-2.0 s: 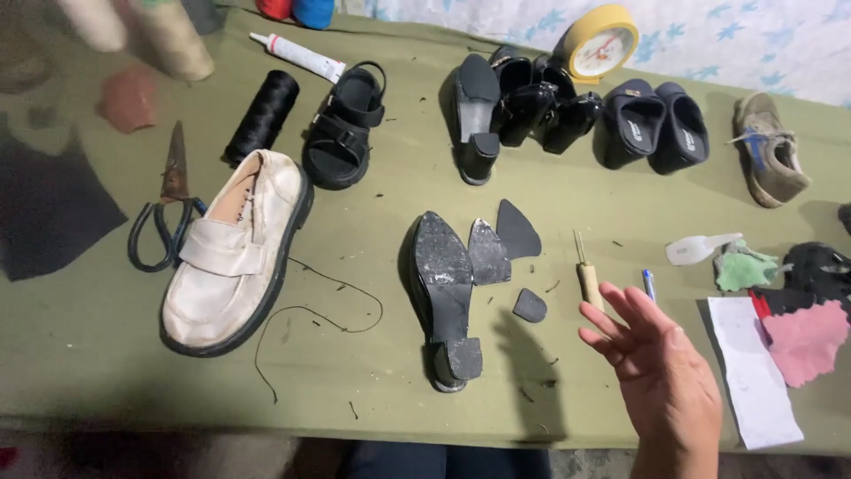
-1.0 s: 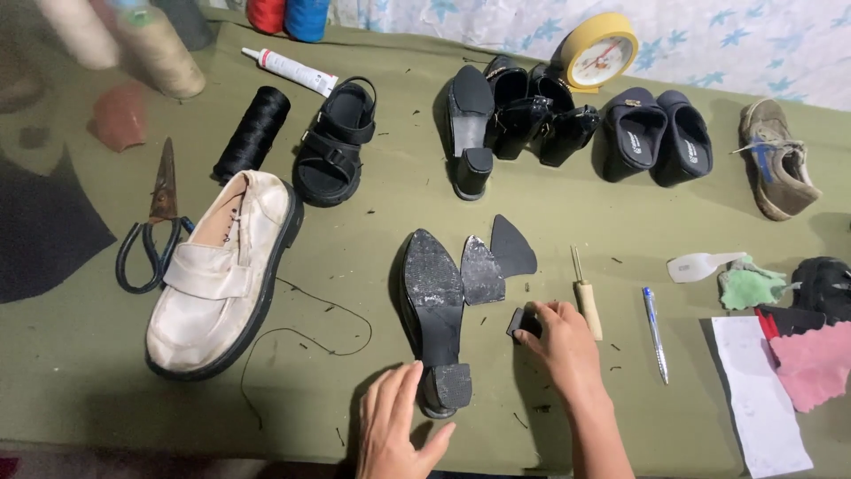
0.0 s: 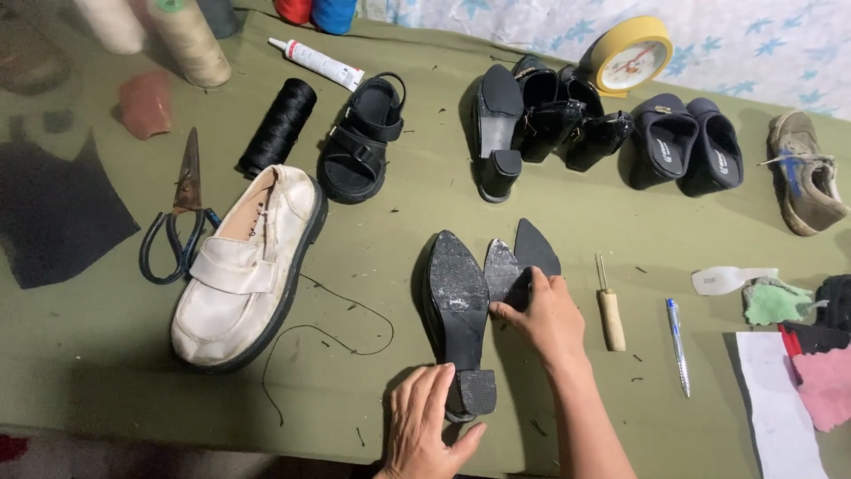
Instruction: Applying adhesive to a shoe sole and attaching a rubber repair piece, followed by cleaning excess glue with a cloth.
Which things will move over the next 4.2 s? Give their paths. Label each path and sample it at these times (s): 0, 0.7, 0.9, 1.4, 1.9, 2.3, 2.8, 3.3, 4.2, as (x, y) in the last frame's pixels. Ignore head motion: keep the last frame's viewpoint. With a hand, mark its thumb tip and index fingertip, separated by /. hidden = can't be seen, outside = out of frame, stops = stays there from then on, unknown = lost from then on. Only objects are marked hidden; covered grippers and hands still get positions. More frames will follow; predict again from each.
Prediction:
glue-coated rubber sole piece: (503, 273) (499, 265) (496, 261) (497, 260) (499, 260) (482, 237) (453, 258) (454, 266) (450, 266)
right hand: (490, 301)/(529, 280) (501, 304)/(539, 255) (523, 291)/(547, 249) (503, 284)/(532, 248) (522, 271)/(529, 258) (506, 261)/(504, 251) (463, 290)/(448, 282) (464, 283)/(470, 262) (435, 295)/(463, 242)

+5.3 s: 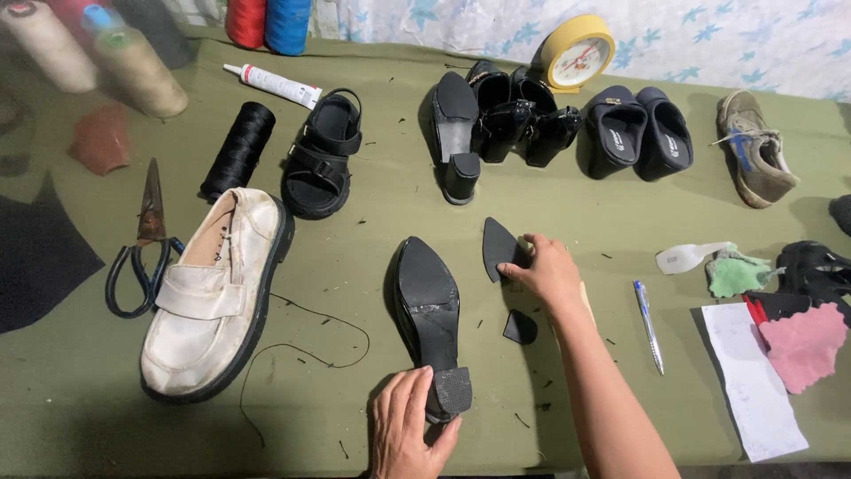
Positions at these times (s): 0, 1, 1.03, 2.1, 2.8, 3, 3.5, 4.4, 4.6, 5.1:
black pointed rubber sole piece: (503, 249) (503, 281) (504, 281) (506, 274) stops
wooden-handled awl: (586, 303) hidden hidden hidden (579, 294) (582, 292) (505, 276) (480, 281) (467, 282) (468, 283)
left hand: (456, 417)/(429, 372) (456, 420)/(426, 376) (455, 420)/(425, 376) (454, 421)/(428, 381) (455, 419)/(429, 376) (455, 418)/(428, 375) (457, 418)/(428, 374) (437, 321)/(395, 274) (437, 322)/(398, 277) (442, 326)/(402, 278)
right hand: (500, 267)/(527, 237) (521, 268)/(528, 257) (524, 270)/(531, 257) (557, 281)/(556, 267) (574, 312)/(584, 294) (577, 311)/(588, 288) (490, 283)/(493, 283) (473, 283)/(467, 287) (455, 287)/(460, 287) (454, 289)/(454, 283)

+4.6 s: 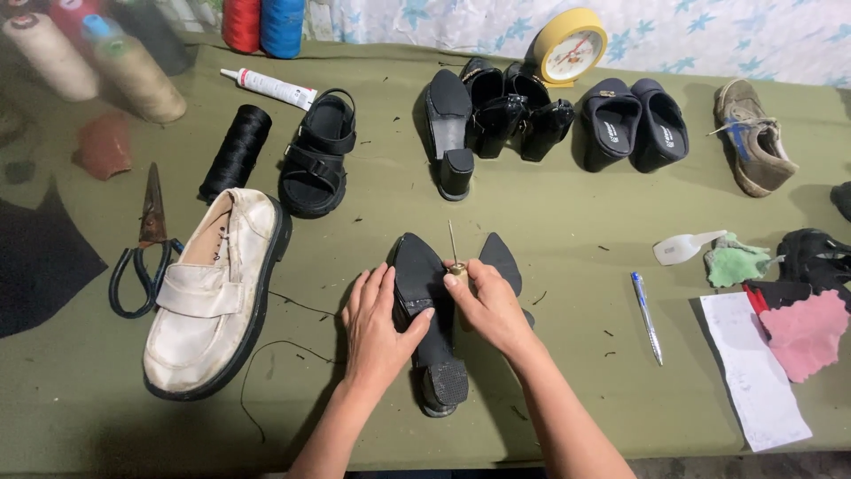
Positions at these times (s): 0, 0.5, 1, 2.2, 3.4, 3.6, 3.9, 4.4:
wooden-handled awl: (457, 273) (459, 273) (459, 279) (441, 237) (450, 273) (460, 270) (449, 278) (423, 275)
left hand: (430, 313)/(391, 270) (434, 317)/(394, 271) (438, 321)/(395, 274) (413, 319)/(410, 294) (416, 397)/(398, 341) (447, 424)/(407, 359) (452, 414)/(415, 363) (456, 412)/(424, 366)
right hand: (446, 278)/(451, 279) (444, 279)/(445, 274) (448, 279)/(446, 275) (442, 234)/(451, 235) (456, 267)/(458, 246) (462, 270)/(469, 275) (451, 277)/(455, 255) (421, 278)/(425, 256)

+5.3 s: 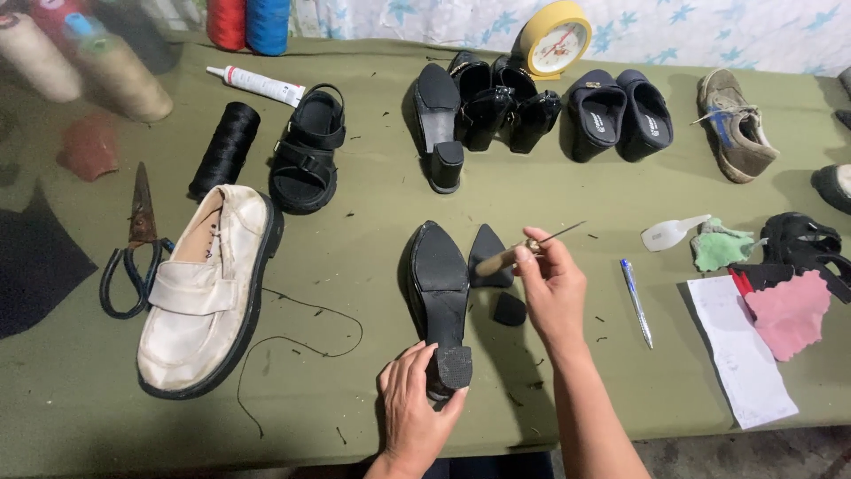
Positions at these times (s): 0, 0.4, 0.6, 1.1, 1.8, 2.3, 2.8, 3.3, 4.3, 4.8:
wooden-handled awl: (507, 258) (488, 235) (478, 219) (437, 212) (438, 233) (438, 269) (432, 233) (454, 218) (445, 270) (433, 235)
right hand: (522, 250)/(524, 232) (493, 232)/(500, 227) (485, 211)/(490, 199) (441, 204)/(445, 188) (442, 224)/(449, 211) (436, 264)/(444, 247) (432, 224)/(440, 213) (457, 213)/(464, 205) (443, 273)/(448, 253) (446, 226)/(450, 209)

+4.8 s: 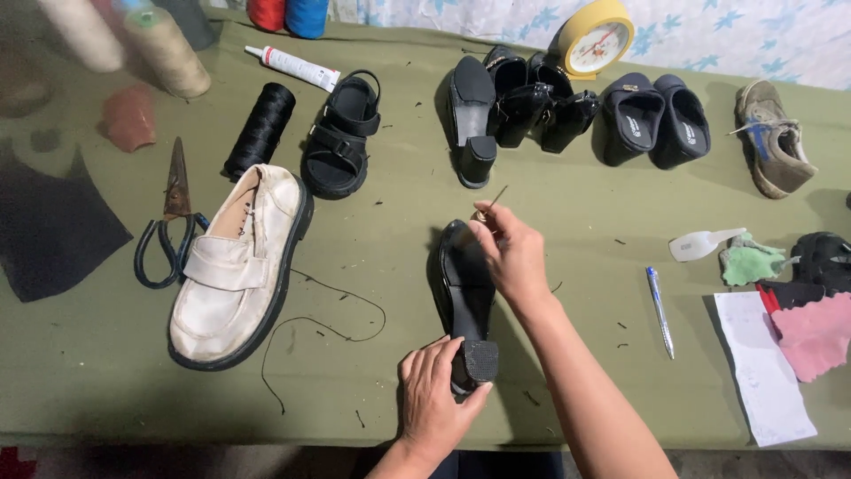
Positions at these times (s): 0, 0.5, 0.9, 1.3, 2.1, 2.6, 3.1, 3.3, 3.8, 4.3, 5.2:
wooden-handled awl: (469, 228) (531, 231) (576, 296) (583, 305) (557, 316) (554, 301) (560, 243) (548, 233) (542, 231) (550, 236) (562, 263)
left hand: (487, 383)/(460, 342) (486, 381)/(460, 341) (483, 381)/(455, 339) (481, 378)/(447, 336) (482, 383)/(445, 342) stops
right hand: (483, 219)/(488, 203) (537, 228)/(541, 213) (588, 271)/(588, 253) (580, 295)/(584, 282) (563, 295)/(556, 286) (542, 301)/(541, 272) (534, 236)/(525, 230) (522, 226)/(515, 225) (518, 223)/(511, 231) (523, 228)/(517, 230) (533, 255)/(527, 253)

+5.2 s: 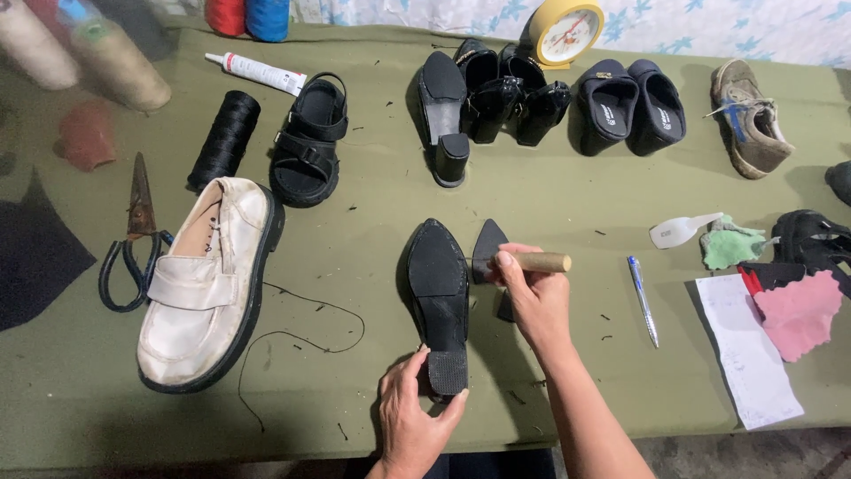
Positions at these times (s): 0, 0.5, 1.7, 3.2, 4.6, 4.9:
wooden-handled awl: (535, 262) (549, 294) (536, 317) (473, 307) (467, 311) (455, 305)
left hand: (462, 390)/(421, 351) (462, 392)/(421, 352) (462, 392)/(419, 354) (460, 394)/(426, 355) (460, 394)/(435, 359) (460, 392)/(436, 360)
right hand: (504, 255)/(499, 254) (516, 286)/(509, 281) (508, 309)/(505, 300) (452, 312)/(455, 298) (446, 309)/(449, 293) (437, 302)/(439, 290)

